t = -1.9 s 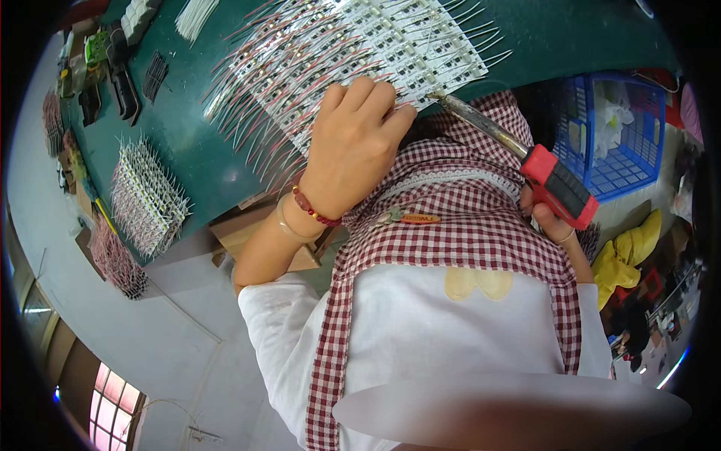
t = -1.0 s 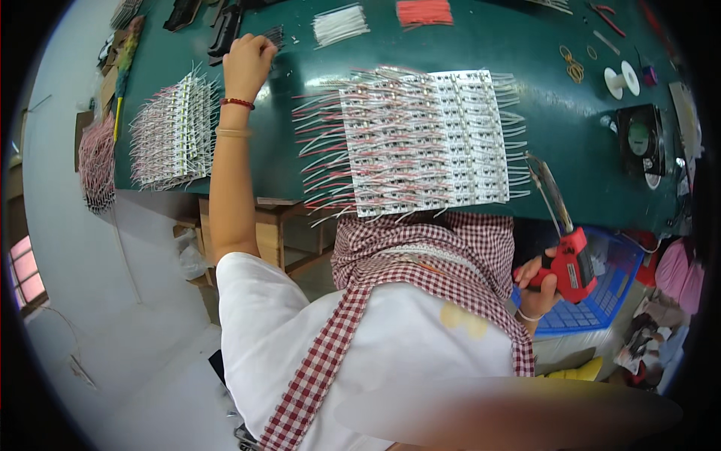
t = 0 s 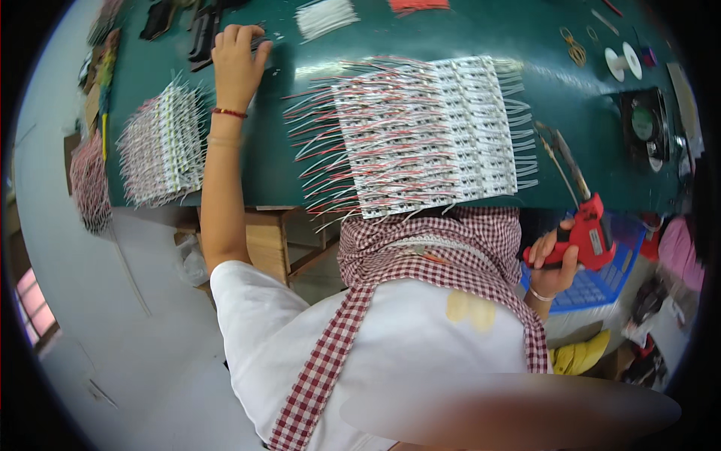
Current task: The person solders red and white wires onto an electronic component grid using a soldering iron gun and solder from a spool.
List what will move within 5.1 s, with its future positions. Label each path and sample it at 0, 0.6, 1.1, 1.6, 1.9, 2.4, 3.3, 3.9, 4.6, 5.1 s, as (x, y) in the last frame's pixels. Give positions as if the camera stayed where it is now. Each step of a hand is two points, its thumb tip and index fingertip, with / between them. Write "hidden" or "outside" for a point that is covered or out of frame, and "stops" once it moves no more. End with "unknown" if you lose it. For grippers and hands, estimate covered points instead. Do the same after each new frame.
red soldering gun: (586, 229) (604, 178) (581, 168) (580, 170) (578, 169) (575, 169) (574, 164) stops
left hand: (270, 42)/(264, 36) (476, 62)/(467, 56) (464, 52)/(459, 47) (439, 55)/(425, 55) (457, 54)/(447, 42) (445, 68)/(432, 66) (450, 84)/(436, 80) (438, 83)/(421, 80) (468, 102)/(458, 94) (425, 87)/(411, 87)
right hand: (578, 248)/(564, 220) (595, 207)/(580, 168) (570, 186)/(556, 155) (565, 189)/(554, 158) unknown

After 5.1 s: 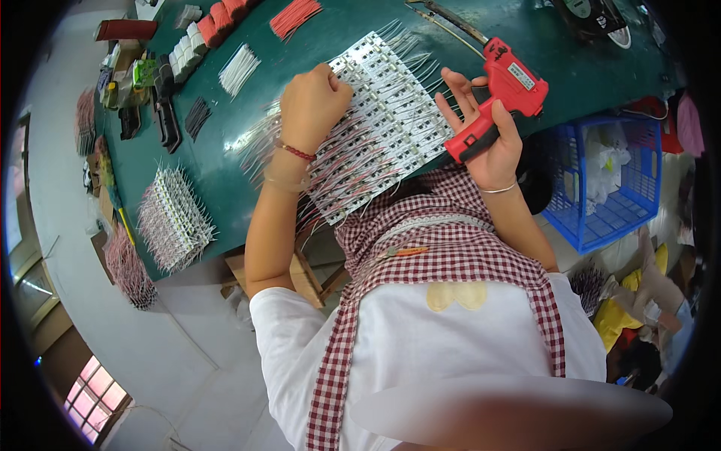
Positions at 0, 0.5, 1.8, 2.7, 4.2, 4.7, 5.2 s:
left hand: (341, 81)/(331, 86) (362, 78)/(354, 77) (359, 96)/(369, 89) (359, 98)/(350, 102) (403, 100)/(394, 97) (363, 117)/(352, 122) (409, 115)/(404, 111)

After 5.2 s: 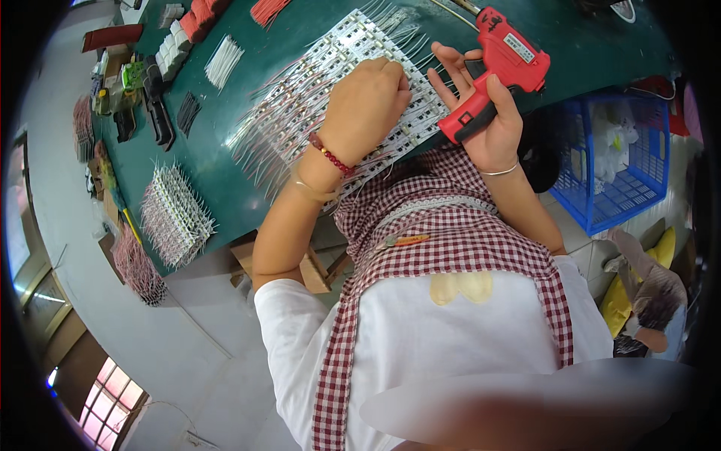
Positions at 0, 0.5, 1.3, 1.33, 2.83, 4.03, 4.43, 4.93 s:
left hand: (404, 91)/(397, 86) (370, 107)/(366, 87) (412, 97)/(401, 91) (411, 97)/(401, 91) (394, 105)/(391, 88) (405, 114)/(397, 117) (381, 134)/(375, 141) (386, 135)/(377, 131)

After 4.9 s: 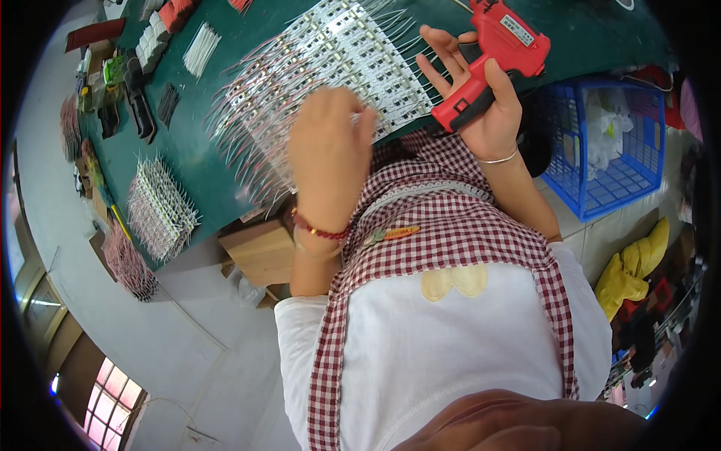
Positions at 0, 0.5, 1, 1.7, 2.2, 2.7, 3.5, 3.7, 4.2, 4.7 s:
red soldering gun: hidden hidden hidden (508, 33) (509, 30) (505, 29) (548, 22) (558, 20) (583, 24) (579, 7)
left hand: (369, 117)/(359, 113) (413, 111)/(403, 105) (379, 123)/(373, 107) (417, 133)/(415, 127) (331, 128)/(328, 125) outside outside outside outside outside

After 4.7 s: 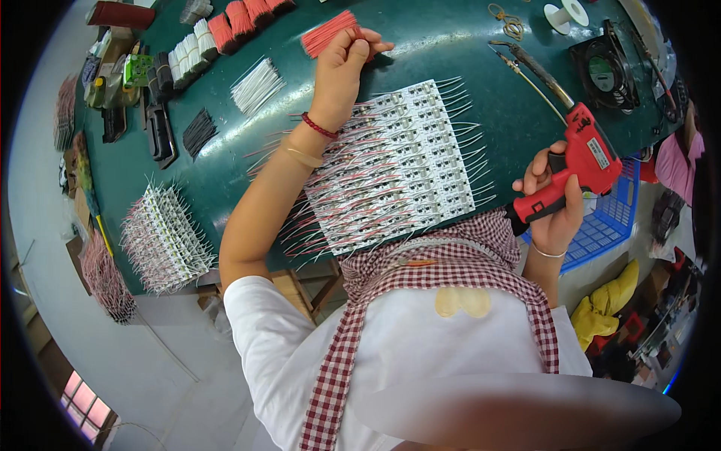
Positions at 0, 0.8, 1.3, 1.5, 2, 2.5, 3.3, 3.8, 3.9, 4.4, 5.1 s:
red soldering gun: (588, 148) (579, 147) (528, 153) (514, 156) (503, 162) (507, 165) (507, 180) (510, 184) (508, 184) (517, 188) (660, 225)
small bunch of red wires: (358, 35) (374, 51) (398, 99) (400, 100) (385, 93) (388, 92) (394, 103) (402, 104) (404, 105) (404, 108) (384, 111)
left hand: (364, 39)/(378, 36) (375, 57)/(386, 50) (375, 102)/(398, 91) (377, 102)/(401, 94) (384, 106)/(396, 96) (387, 102)/(403, 94) (388, 115)/(404, 108) (389, 112)/(408, 106) (390, 112)/(409, 106) (392, 113)/(408, 107) (371, 110)/(383, 106)
right hand: (579, 178)/(555, 143) (575, 173)/(545, 141) (516, 175)/(503, 155) (499, 180)/(493, 180) (480, 193)/(484, 172) (483, 195)/(486, 184) (492, 202)/(489, 213) (484, 213)/(484, 202) (484, 211)/(484, 199) (487, 216)/(488, 205) (645, 210)/(645, 191)

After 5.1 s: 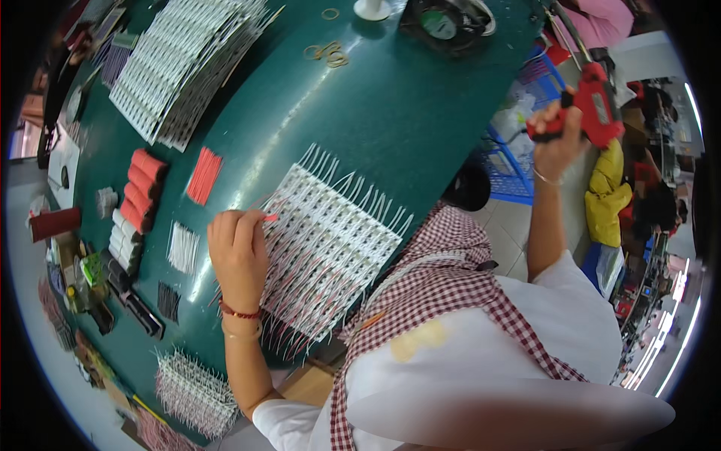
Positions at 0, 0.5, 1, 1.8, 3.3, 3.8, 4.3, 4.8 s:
red soldering gun: (595, 104) (565, 103) (422, 192) (433, 193) (447, 211) (443, 219) (440, 220) (453, 213)
small bunch of red wires: (268, 219) (291, 212) (288, 207) (289, 203) (306, 214) stops
left hand: (260, 224)/(264, 217) (277, 220)/(277, 215) (285, 219)/(297, 204) (290, 217)/(298, 202) (305, 230)/(313, 215) stops
right hand: (569, 104)/(558, 85) (548, 121)/(528, 98) (420, 226)/(413, 210) (426, 236)/(420, 229) (437, 247)/(426, 231) (437, 254)/(430, 243) (436, 254)/(430, 242) (443, 249)/(431, 230)

